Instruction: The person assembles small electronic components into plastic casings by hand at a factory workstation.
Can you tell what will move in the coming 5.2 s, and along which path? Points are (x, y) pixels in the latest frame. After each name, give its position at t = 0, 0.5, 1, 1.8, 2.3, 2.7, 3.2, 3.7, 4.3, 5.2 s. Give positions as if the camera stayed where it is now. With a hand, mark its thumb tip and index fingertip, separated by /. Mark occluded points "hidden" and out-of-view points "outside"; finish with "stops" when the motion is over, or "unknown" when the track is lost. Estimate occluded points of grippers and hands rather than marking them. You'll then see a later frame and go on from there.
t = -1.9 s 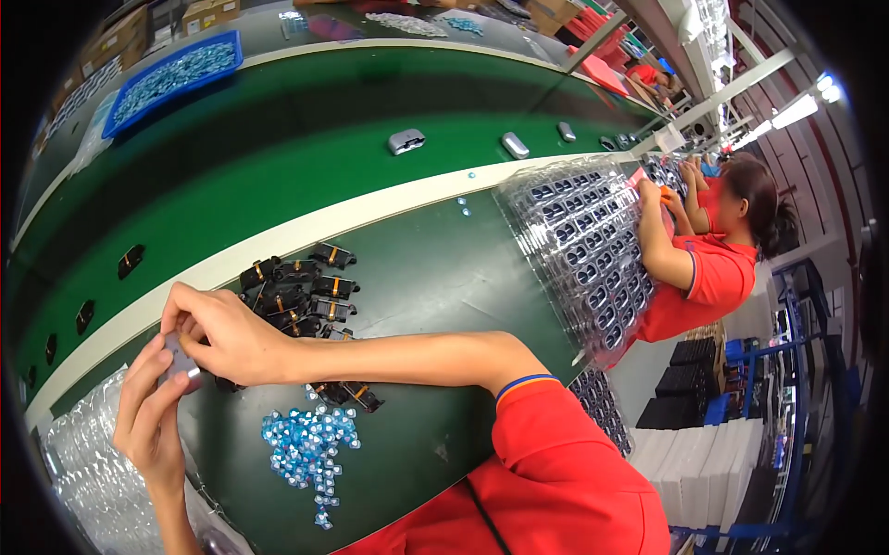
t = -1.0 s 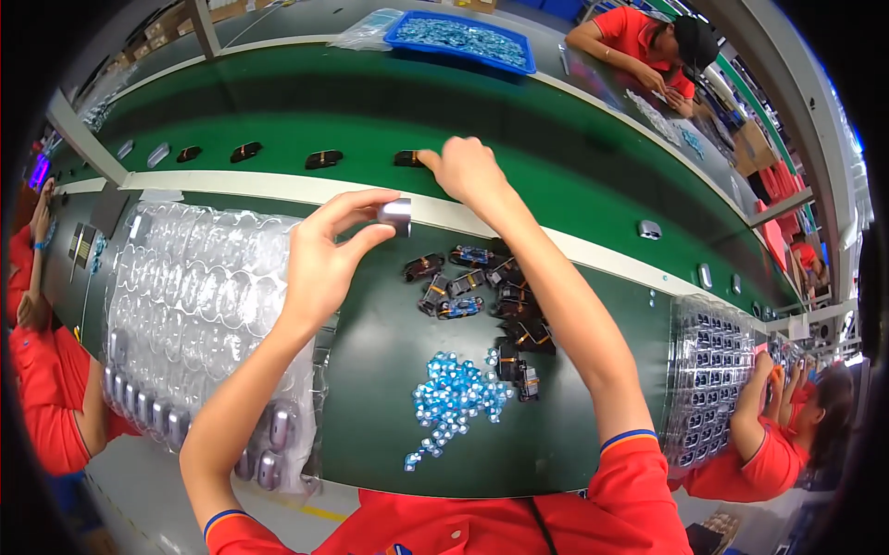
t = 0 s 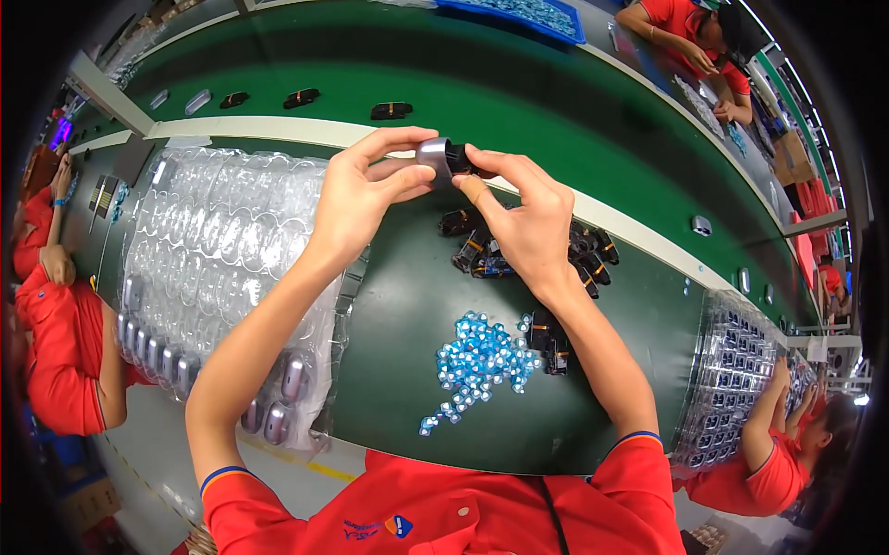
silver plastic casing: (433, 161) (453, 183) (524, 136) (607, 180) stops
silver plastic casing: (163, 173) (163, 173) (155, 171) (390, 136) (461, 177) (470, 197) (434, 156) (432, 154) (443, 158) (550, 163)
black electronic insert: (457, 160) (470, 184) hidden hidden hidden hidden hidden hidden hidden hidden
black electronic insert: (392, 110) (392, 110) (392, 110) (392, 110) (392, 110) (392, 110) (456, 112) (458, 152) (458, 158) hidden
left hand: (424, 170)/(426, 137) (446, 188)/(460, 149) (158, 170)/(154, 153) (372, 134)/(376, 102) (442, 187)/(461, 160) (445, 197)/(468, 179) (426, 169)/(433, 136) (423, 165)/(431, 130) (438, 171)/(445, 136) (123, 295)/(118, 279)
right hand: (464, 181)/(473, 154) (473, 176)/(440, 175) (524, 141)/(523, 117) (501, 236)/(497, 228) (478, 181)/(473, 172) (474, 181)/(468, 169) (444, 120)/(466, 107) (464, 165)/(469, 131) (469, 168)/(464, 142) (492, 262)/(487, 247)

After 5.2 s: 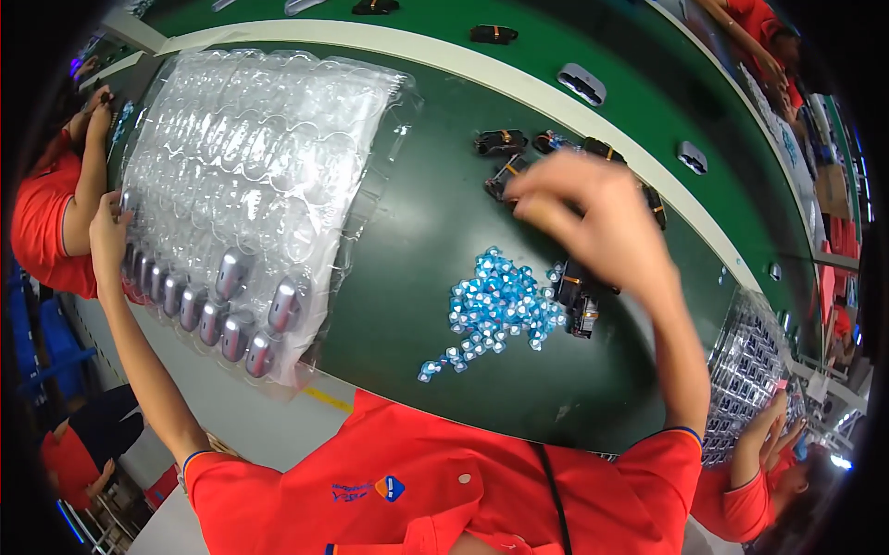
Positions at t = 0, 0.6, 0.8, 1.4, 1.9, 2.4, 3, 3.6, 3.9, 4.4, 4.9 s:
silver plastic casing: (129, 208) (314, 27) (511, 80) (537, 92) (533, 130) (554, 128) (538, 86) (506, 56) (503, 63) (502, 63) (519, 78)
black electronic insert: (493, 33) (493, 33) (493, 33) (493, 33) (493, 33) (493, 33) (593, 83) (530, 70) (529, 77) (524, 73) (527, 90)
small blue button: hidden (527, 205) (524, 191) (556, 155) hidden hidden hidden hidden hidden hidden hidden
left hand: (123, 209)/(118, 193) (263, 55)/(276, 29) (486, 76)/(496, 50) (509, 83)/(527, 59) (525, 111)/(535, 105) (531, 164)/(563, 113) (509, 120)/(533, 72) (499, 75)/(503, 42) (493, 83)/(495, 49) (491, 83)/(495, 50) (499, 91)/(510, 57)
right hand: (540, 194)/(535, 176) (539, 210)/(536, 200) (535, 187)/(528, 176) (560, 157)/(547, 147) (566, 125)/(572, 110) (566, 125)/(570, 111) (599, 83)/(608, 92) (534, 95)/(541, 54) (533, 102)/(549, 68) (530, 100)/(550, 67) (554, 100)/(525, 68)

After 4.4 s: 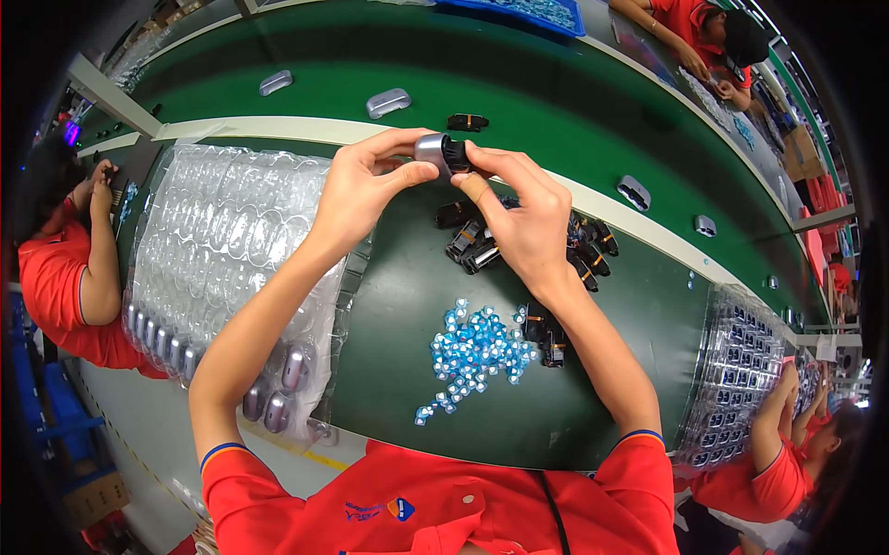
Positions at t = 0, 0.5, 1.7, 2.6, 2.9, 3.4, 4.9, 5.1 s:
silver plastic casing: (432, 155) (444, 167) (457, 184) (658, 175) stops
silver plastic casing: (388, 103) (388, 103) (388, 103) (444, 102) (495, 107) (488, 117) (594, 171) (594, 171)
silver plastic casing: (275, 82) (275, 82) (275, 82) (275, 82) (275, 82) (275, 82) (388, 87) (393, 91)
black electronic insert: (456, 155) (462, 170) (459, 195) hidden hidden hidden hidden hidden
black electronic insert: (467, 122) (467, 122) (467, 122) (525, 129) (565, 124) (517, 111) hidden hidden
left hand: (431, 170)/(433, 139) (437, 176)/(443, 144) (437, 192)/(461, 165) (440, 100)/(449, 86) (480, 110)/(487, 85) (483, 124)/(490, 97) (382, 78)/(379, 73) (394, 84)/(391, 81)
right hand: (463, 178)/(473, 147) (477, 176)/(455, 152) (476, 188)/(468, 161) (498, 137)/(505, 130) (535, 134)/(536, 111) (503, 139)/(515, 113) (524, 186)/(517, 163) (503, 210)/(494, 190)

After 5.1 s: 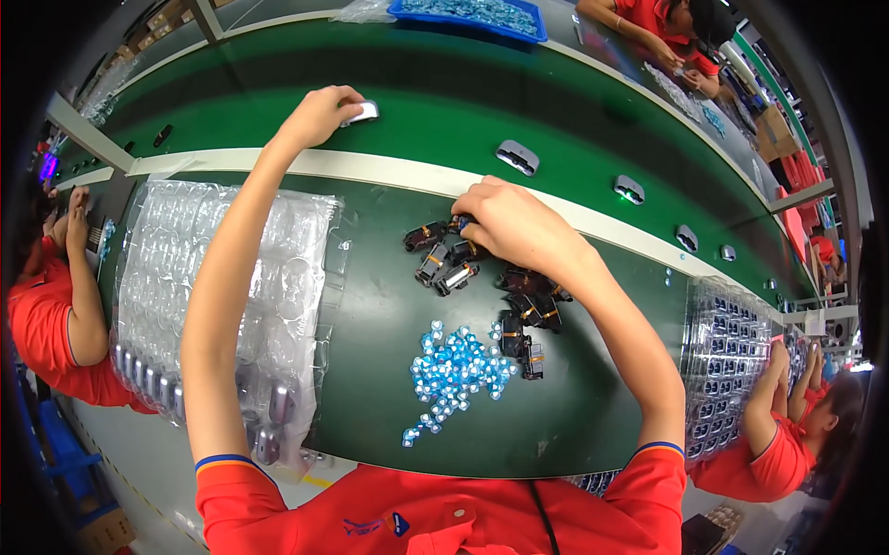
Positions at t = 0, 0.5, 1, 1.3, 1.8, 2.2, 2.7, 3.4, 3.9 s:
silver plastic casing: (358, 112) (424, 130) (434, 143) (465, 157) (471, 156) (464, 149) (520, 154) stops
silver plastic casing: hidden hidden hidden hidden hidden hidden (232, 370) (412, 226) (434, 247)
black electronic insert: (464, 222) (460, 155) (456, 143) (482, 160) (484, 160) (464, 146) hidden hidden hidden
left hand: (359, 105)/(356, 102) (422, 135)/(426, 106) (434, 149)/(439, 119) (455, 163)/(466, 132) (463, 160)/(476, 133) (417, 159)/(415, 122) (229, 378)/(216, 350) (405, 239)/(411, 202) (428, 228)/(433, 223)
right hand: (474, 228)/(463, 208) (476, 174)/(476, 148) (457, 167)/(465, 137) (494, 148)/(469, 130) (497, 140)/(460, 142) (467, 140)/(458, 132) (456, 301)/(439, 287) (445, 227)/(444, 224) (463, 219)/(461, 208)

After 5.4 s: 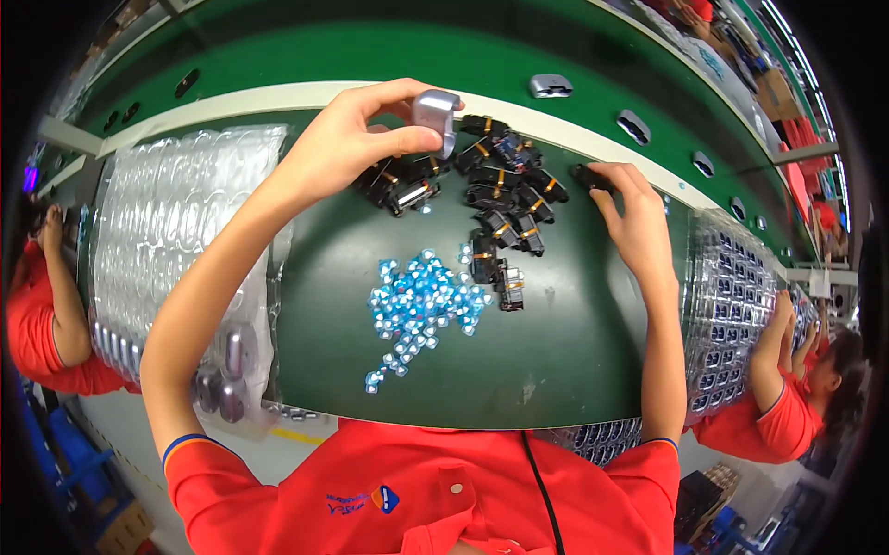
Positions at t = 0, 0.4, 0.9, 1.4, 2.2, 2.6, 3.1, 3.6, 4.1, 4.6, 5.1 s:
silver plastic casing: (435, 121) (402, 129) (364, 134) (404, 143) (391, 172) (403, 155) (398, 153) (408, 154) (414, 149) (412, 150) (434, 143)
black electronic insert: (592, 178) (583, 187) (583, 187) (583, 187) (583, 187) (583, 187) (583, 187) (578, 189) (450, 147) (433, 145) hidden
left hand: (430, 142)/(446, 111) (403, 151)/(407, 116) (364, 149)/(375, 114) (394, 162)/(407, 120) (373, 176)/(401, 150) (363, 172)/(386, 136) (389, 174)/(402, 132) (400, 174)/(416, 131) (409, 171)/(415, 129) (404, 176)/(412, 132) (382, 183)/(402, 135)
right hand: (594, 196)/(596, 172) (435, 214)/(441, 201) (432, 178)/(435, 172) (473, 146)/(453, 125) (428, 158)/(426, 148) (427, 156)/(431, 154) (564, 155)/(558, 137) (587, 201)/(584, 171) (474, 169)/(470, 132) (443, 173)/(447, 122) (409, 152)/(382, 127)

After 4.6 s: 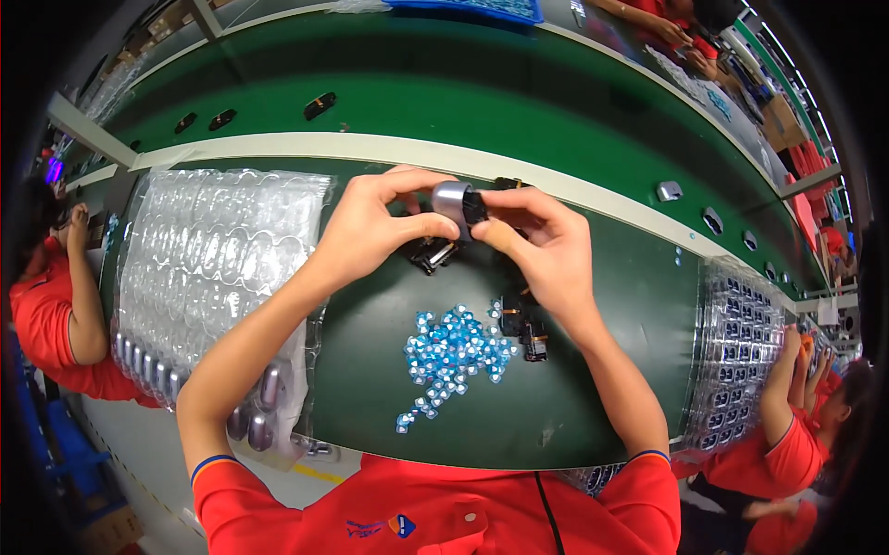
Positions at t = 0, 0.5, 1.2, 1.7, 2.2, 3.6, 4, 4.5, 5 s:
silver plastic casing: (450, 208) (432, 220) (587, 181) stops
silver plastic casing: (272, 384) (272, 384) (263, 380) (367, 294) (384, 264) (445, 277) (383, 254) (344, 250) (360, 258)
black electronic insert: (320, 105) (320, 105) (320, 105) (320, 105) (320, 105) (320, 105) (429, 117) (378, 204) (364, 261)
left hand: (445, 235)/(452, 193) (428, 243)/(448, 199) (266, 403)/(244, 361) (359, 314)/(348, 273) (376, 282)/(367, 239) (430, 308)/(424, 253) (386, 288)/(369, 240) (357, 271)/(333, 230) (366, 278)/(348, 239)
right hand: (481, 235)/(485, 187) (456, 217)/(427, 188) (454, 292)/(442, 277) (454, 276)/(445, 267) (444, 265)/(421, 257) (447, 251)/(433, 232) (442, 122)/(461, 118) (408, 215)/(399, 178) (388, 279)/(376, 236)

